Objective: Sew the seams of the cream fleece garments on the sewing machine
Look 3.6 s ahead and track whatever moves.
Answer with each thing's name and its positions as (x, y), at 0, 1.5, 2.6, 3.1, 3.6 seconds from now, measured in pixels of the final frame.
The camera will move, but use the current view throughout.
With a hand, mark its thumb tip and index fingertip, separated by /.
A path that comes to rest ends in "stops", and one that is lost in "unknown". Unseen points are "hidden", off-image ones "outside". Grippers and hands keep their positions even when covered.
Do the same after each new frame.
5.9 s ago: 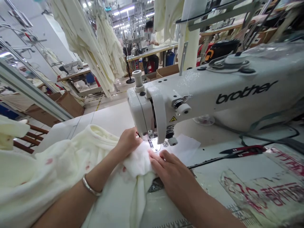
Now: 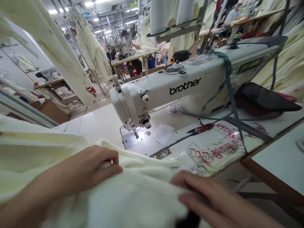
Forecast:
cream fleece garment: (95, 187) (91, 173) (85, 168) (82, 166) (77, 172)
left hand: (117, 168)/(114, 172) (156, 159)/(152, 162) unknown
right hand: (179, 185)/(172, 181) (169, 156)/(162, 152) unknown

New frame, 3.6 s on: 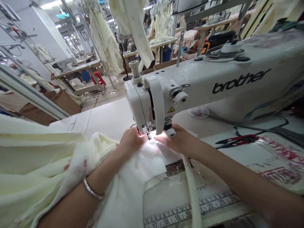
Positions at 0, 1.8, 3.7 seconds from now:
cream fleece garment: (83, 174) (86, 164) outside
left hand: (144, 137)/(142, 140) (139, 133)/(139, 133) (192, 223)/(187, 215)

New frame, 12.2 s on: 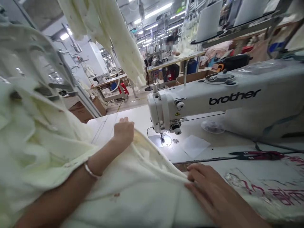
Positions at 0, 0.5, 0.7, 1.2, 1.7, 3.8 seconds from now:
cream fleece garment: (109, 187) (131, 160) (128, 172) (130, 161) (132, 160) hidden
left hand: (132, 128)/(132, 129) (164, 172)/(161, 172) (165, 166)/(159, 167) (183, 176)/(178, 171) (184, 172)/(180, 174) unknown
right hand: (192, 181)/(191, 185) (197, 199)/(187, 193) (200, 184)/(198, 185) (197, 176)/(197, 179) (190, 172)/(193, 172) unknown

